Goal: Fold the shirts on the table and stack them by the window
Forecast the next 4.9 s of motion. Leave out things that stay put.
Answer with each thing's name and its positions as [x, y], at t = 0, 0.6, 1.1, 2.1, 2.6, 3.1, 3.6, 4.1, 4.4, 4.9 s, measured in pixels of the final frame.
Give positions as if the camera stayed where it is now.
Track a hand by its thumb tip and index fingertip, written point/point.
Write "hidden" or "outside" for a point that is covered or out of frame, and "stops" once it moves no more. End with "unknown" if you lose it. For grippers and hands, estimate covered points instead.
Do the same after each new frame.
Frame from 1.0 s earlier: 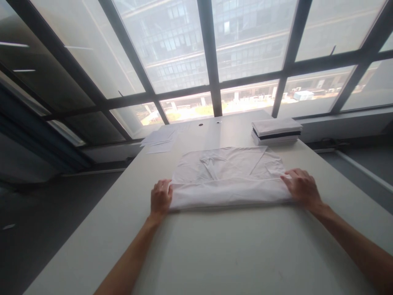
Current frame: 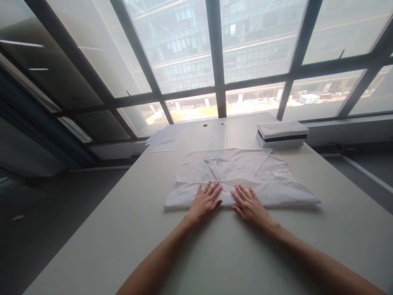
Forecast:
left hand: [222, 201]/[223, 187] [213, 194]/[214, 181] [208, 190]/[208, 178] [214, 201]/[214, 186] [219, 213]/[217, 191] [221, 202]/[221, 188] [221, 201]/[221, 187] [221, 203]/[221, 188] [217, 202]/[216, 187] [183, 196]/[179, 186]
right hand: [235, 206]/[231, 192] [236, 203]/[233, 189] [240, 200]/[234, 189] [238, 202]/[235, 189] [232, 213]/[226, 197] [223, 202]/[220, 187] [274, 193]/[266, 179] [247, 196]/[241, 182] [242, 204]/[237, 189] unknown

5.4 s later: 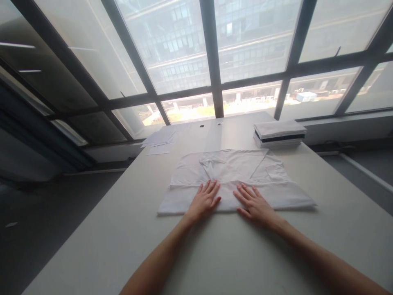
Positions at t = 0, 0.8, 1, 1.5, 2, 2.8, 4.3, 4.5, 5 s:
white shirt: [230, 180] [230, 180] [230, 180] [230, 180] [230, 180] [230, 180] [230, 180] [228, 184] [235, 204]
right hand: [238, 209]/[233, 192] [238, 207]/[234, 192] [238, 208]/[234, 192] [250, 187]/[240, 186] [309, 178]/[293, 176] [232, 207]/[227, 193] [242, 198]/[234, 196] [242, 199]/[234, 196] [252, 217]/[243, 212]

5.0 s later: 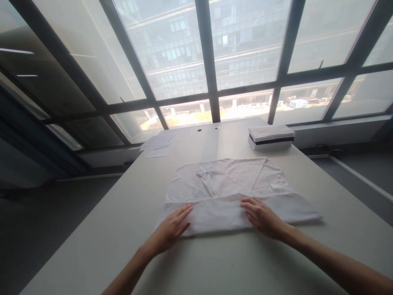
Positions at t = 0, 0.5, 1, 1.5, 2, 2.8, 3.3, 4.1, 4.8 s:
left hand: [189, 224]/[194, 209] [181, 168]/[181, 164] [182, 168]/[183, 165] [178, 165]/[176, 165] [170, 186]/[170, 185] [217, 184]/[220, 176] [222, 188]/[221, 177] [187, 188]/[184, 180] [229, 186]/[227, 176]
right hand: [247, 212]/[239, 208] [262, 158]/[259, 156] [255, 159]/[253, 158] [259, 156]/[258, 156] [270, 172]/[269, 173] [238, 175]/[233, 171] [227, 184]/[226, 174] [227, 184]/[226, 174] [230, 182]/[226, 174]

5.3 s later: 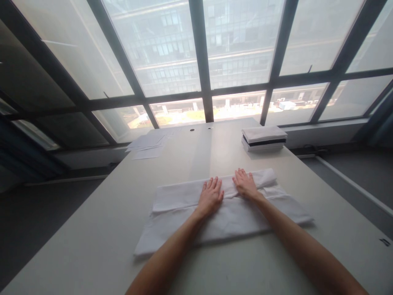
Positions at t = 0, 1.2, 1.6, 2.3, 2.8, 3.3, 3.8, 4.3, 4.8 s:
left hand: [223, 191]/[221, 181] [225, 192]/[222, 181] [220, 195]/[218, 183] [168, 197]/[167, 188] [177, 193]/[176, 183] [204, 218]/[204, 201] [228, 189]/[228, 179] [231, 192]/[230, 181] [233, 194]/[232, 183]
right hand: [235, 178]/[236, 171] [232, 191]/[229, 181] unknown

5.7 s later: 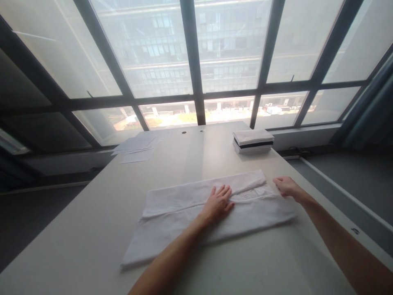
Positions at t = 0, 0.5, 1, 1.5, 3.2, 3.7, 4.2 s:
white shirt: [211, 210] [211, 212] [207, 212] [194, 217] [196, 213] stops
left hand: [234, 204]/[234, 190] [233, 204]/[234, 191] [231, 192]/[231, 182] [223, 182]/[225, 182] [224, 178]/[220, 176] [226, 173]/[224, 177] [236, 190]/[237, 180]
right hand: [270, 179]/[273, 184] [270, 187]/[264, 183] [257, 179]/[253, 172] [221, 198]/[218, 199] [232, 224]/[231, 202] [238, 229]/[233, 206] [235, 241]/[227, 212]

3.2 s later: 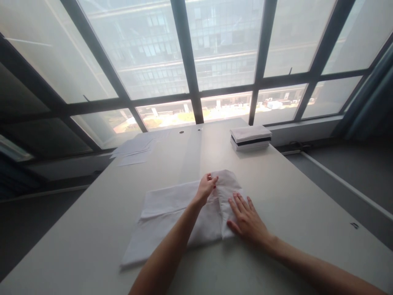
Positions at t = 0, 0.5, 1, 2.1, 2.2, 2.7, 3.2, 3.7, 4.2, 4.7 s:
left hand: [220, 177]/[217, 175] [222, 172]/[221, 176] [233, 189]/[233, 179] [219, 185]/[219, 177] [218, 183]/[219, 177] [221, 188]/[231, 181] [207, 180]/[208, 177] [209, 178]/[210, 176] [214, 186]/[211, 180] [224, 214]/[221, 204]
right hand: [229, 223]/[228, 201] [234, 228]/[229, 206] [232, 239]/[224, 211] [218, 232]/[215, 205] [217, 233]/[215, 206] [245, 191]/[236, 181] [229, 244]/[215, 211] [225, 220]/[223, 197] [231, 212]/[223, 201] [229, 214]/[222, 203]

